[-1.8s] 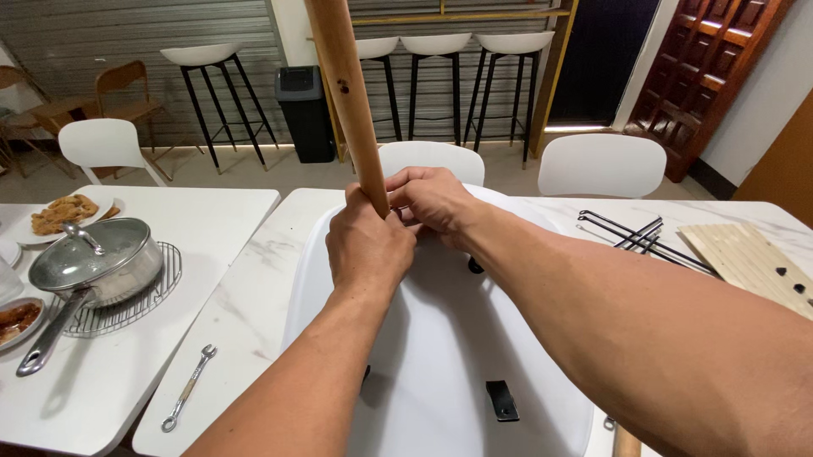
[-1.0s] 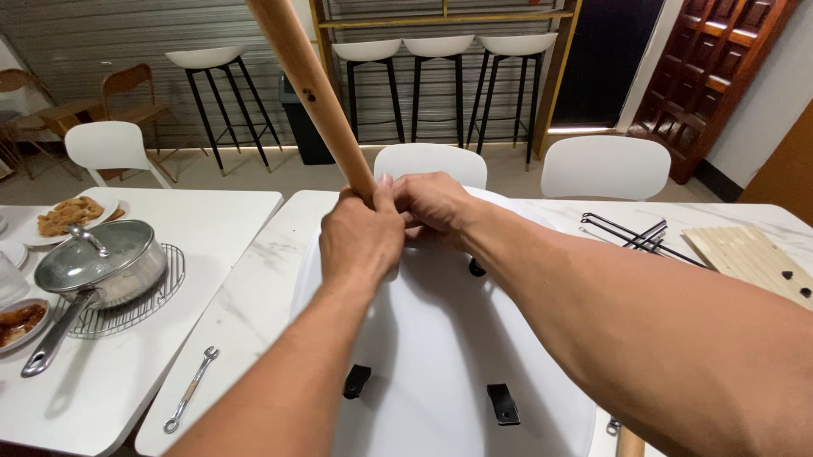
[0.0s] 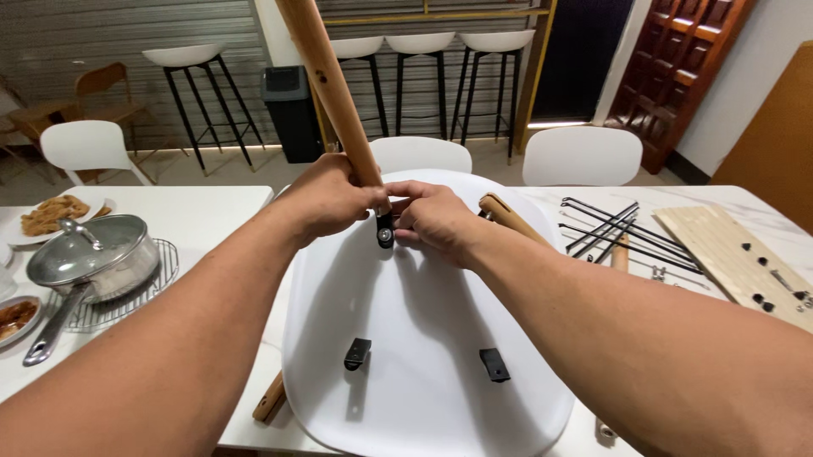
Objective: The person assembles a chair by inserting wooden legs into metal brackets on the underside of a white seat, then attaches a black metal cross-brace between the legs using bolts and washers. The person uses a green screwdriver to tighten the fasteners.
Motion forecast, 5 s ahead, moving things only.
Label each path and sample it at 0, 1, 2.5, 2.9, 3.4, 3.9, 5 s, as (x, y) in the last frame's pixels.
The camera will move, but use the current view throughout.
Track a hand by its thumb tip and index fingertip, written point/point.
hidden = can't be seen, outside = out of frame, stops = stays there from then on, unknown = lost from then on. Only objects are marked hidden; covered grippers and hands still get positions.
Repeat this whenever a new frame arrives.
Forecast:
wooden chair leg: (325, 76) (321, 80) (339, 67) (330, 78) stops
wooden chair leg: (523, 228) (588, 294) (596, 86) (592, 92) (571, 88) (567, 92) (564, 94)
black metal cross-brace: (622, 235) (622, 235) (622, 235) (622, 235) (622, 235) (620, 237) (569, 222)
left hand: (384, 190)/(382, 188) (369, 203)/(379, 182) (314, 35)/outside (503, 37)/outside (666, 0)/outside (637, 25)/(614, 20) (647, 20)/outside
right hand: (403, 224)/(379, 193) (599, 277)/(577, 275) (574, 114)/(575, 71) (575, 110)/(570, 71) (553, 169)/(555, 113) (660, 282)/(657, 251) (664, 212)/(641, 206)

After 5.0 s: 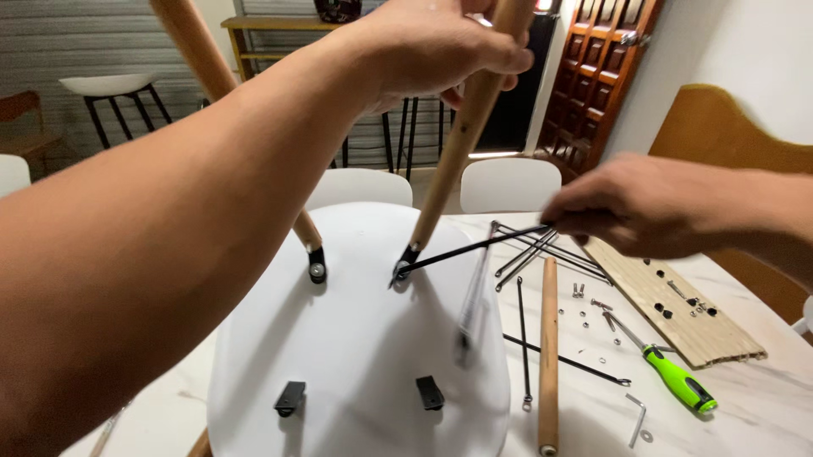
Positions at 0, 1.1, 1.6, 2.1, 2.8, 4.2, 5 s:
wooden chair leg: (466, 128) (455, 126) (442, 132) (437, 125) (430, 120) (424, 122) (418, 119)
black metal cross-brace: (485, 245) (390, 215) (364, 225) (355, 221) (338, 205) (302, 231) (308, 233)
left hand: (522, 66)/(517, 47) outside/(368, 2) (320, 264)/(311, 249) (370, 197)/(377, 204) (348, 183)/(355, 200) (260, 204)/(271, 203) (271, 209)/(267, 196)
right hand: (567, 231)/(550, 227) (464, 181)/(422, 124) (450, 188)/(407, 126) (445, 189)/(406, 113) (437, 199)/(401, 130) (409, 195)/(408, 152) (400, 181)/(408, 166)

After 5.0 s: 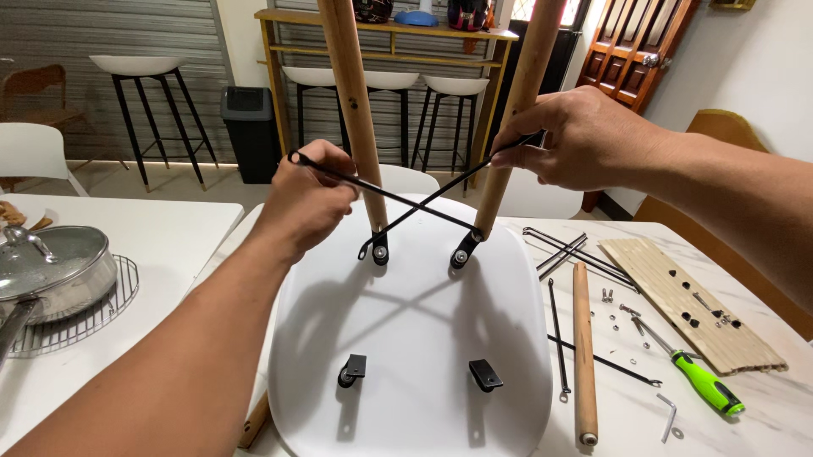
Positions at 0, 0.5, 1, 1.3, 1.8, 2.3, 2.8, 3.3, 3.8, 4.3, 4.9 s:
wooden chair leg: (354, 104) (357, 104) (324, 104) (283, 123) (271, 131) (266, 136) (273, 132) (256, 143) (263, 133) (280, 126) (271, 130)
wooden chair leg: (518, 113) (527, 112) (533, 114) (545, 119) (535, 119) (525, 118) (525, 117) (533, 115) (532, 113) (538, 115) (541, 118)
left hand: (364, 184)/(360, 172) (393, 217)/(391, 218) (378, 216)/(378, 224) (373, 211)/(366, 224) (362, 224)/(362, 226) (363, 231)/(366, 229) (369, 236)/(365, 231) (366, 242)/(359, 233) (366, 237)/(365, 234) (362, 235)/(370, 228) (365, 247)/(366, 236)
right hand: (495, 168)/(497, 155) (505, 165)/(504, 153) (511, 162)/(510, 152) (517, 168)/(518, 160) (515, 171)/(515, 166) (517, 169)/(518, 159) (511, 169)/(512, 160) (515, 166)/(520, 162) (511, 167)/(510, 156) (512, 168)/(516, 159) (516, 164)/(522, 158)

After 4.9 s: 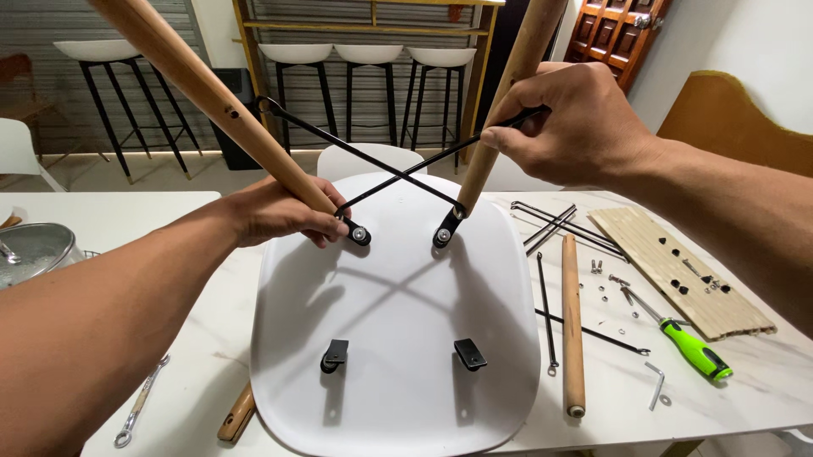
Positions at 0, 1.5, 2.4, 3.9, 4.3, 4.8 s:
wooden chair leg: (231, 113) (246, 95) (256, 94) (259, 87) stops
wooden chair leg: (516, 85) (513, 80) (522, 86) (555, 99) (563, 98) (574, 111)
left hand: (344, 231)/(346, 220) (345, 205)/(334, 201) (347, 203)/(341, 200) (362, 178)/(339, 179) (364, 144)/(337, 170) (361, 140)/(330, 162)
right hand: (493, 137)/(499, 130) (488, 118)/(529, 80) (507, 117)/(499, 100) (508, 114)/(515, 118) (514, 114)/(516, 116) (519, 123)/(525, 112)

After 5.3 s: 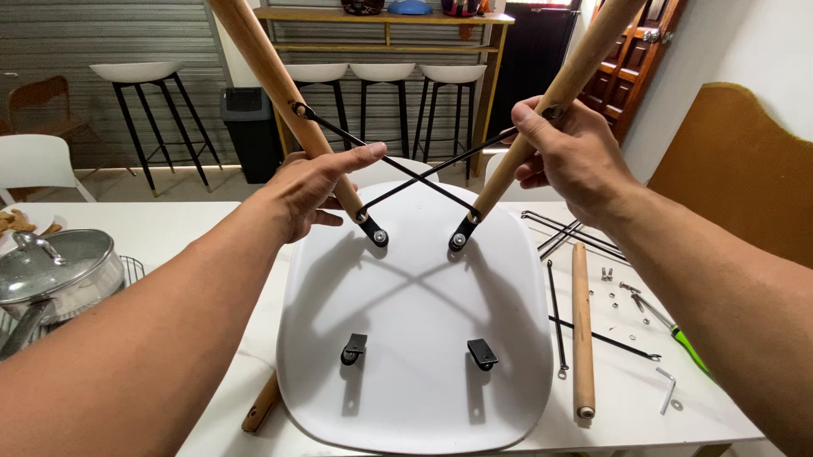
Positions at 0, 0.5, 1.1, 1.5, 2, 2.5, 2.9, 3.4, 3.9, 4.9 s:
wooden chair leg: (291, 105) (274, 118) (268, 127) (275, 118) (298, 106) (304, 102) (304, 101) (308, 99) (303, 95) (302, 99)
left hand: (378, 149)/(349, 175) (363, 186)/(350, 182) (343, 178)/(308, 153) (331, 140)/(290, 117) (337, 109)/(307, 105) (352, 108)/(328, 114) (354, 109)/(329, 114) (360, 109)/(330, 113) (357, 108)/(328, 109) (350, 109)/(325, 110)
right hand: (518, 113)/(520, 121) (520, 113)/(525, 124) (519, 115)/(524, 128) (519, 116)/(522, 129) (517, 118)/(520, 131) (521, 115)/(520, 127) (506, 141)/(523, 119) (503, 168)/(538, 111) (526, 192)/(552, 130) (642, 322)/(644, 314)

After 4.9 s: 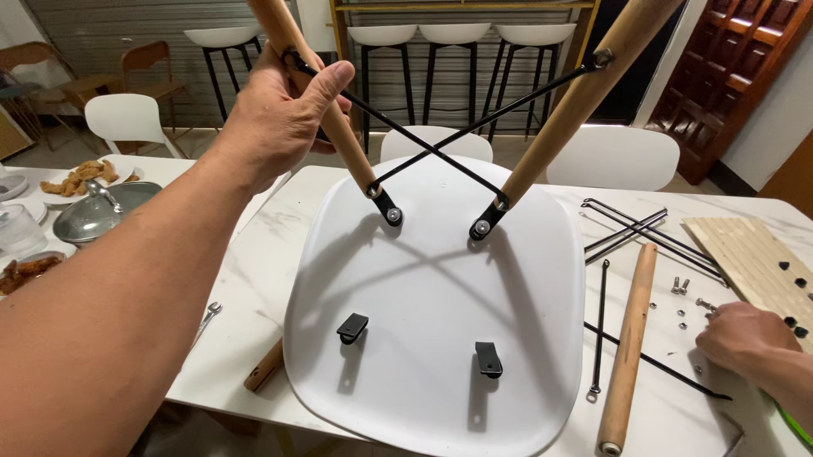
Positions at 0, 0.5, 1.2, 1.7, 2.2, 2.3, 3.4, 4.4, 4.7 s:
wooden chair leg: (602, 63) (602, 63) (605, 55) (598, 59) (593, 52) (590, 56) (606, 80) (582, 60) (586, 64)
black metal cross-brace: (432, 149) (432, 148) (423, 145) (416, 146) (416, 147) (416, 147) (418, 151) stops
small silver bolt: (706, 306) (691, 269) (633, 132) (626, 119) (619, 106) (616, 108) hidden hidden hidden
left hand: (343, 66)/(325, 68) (345, 66)/(325, 68) (341, 62)/(315, 64) (335, 66)/(309, 67) (337, 67)/(311, 64) stops
right hand: (713, 344)/(717, 335) (682, 263)/(685, 250) (618, 65)/(622, 29) (611, 54)/(604, 36) (599, 50)/(599, 27) (606, 49)/(605, 31) (633, 36)/(627, 31) (609, 31)/(601, 41) (609, 31)/(592, 49)

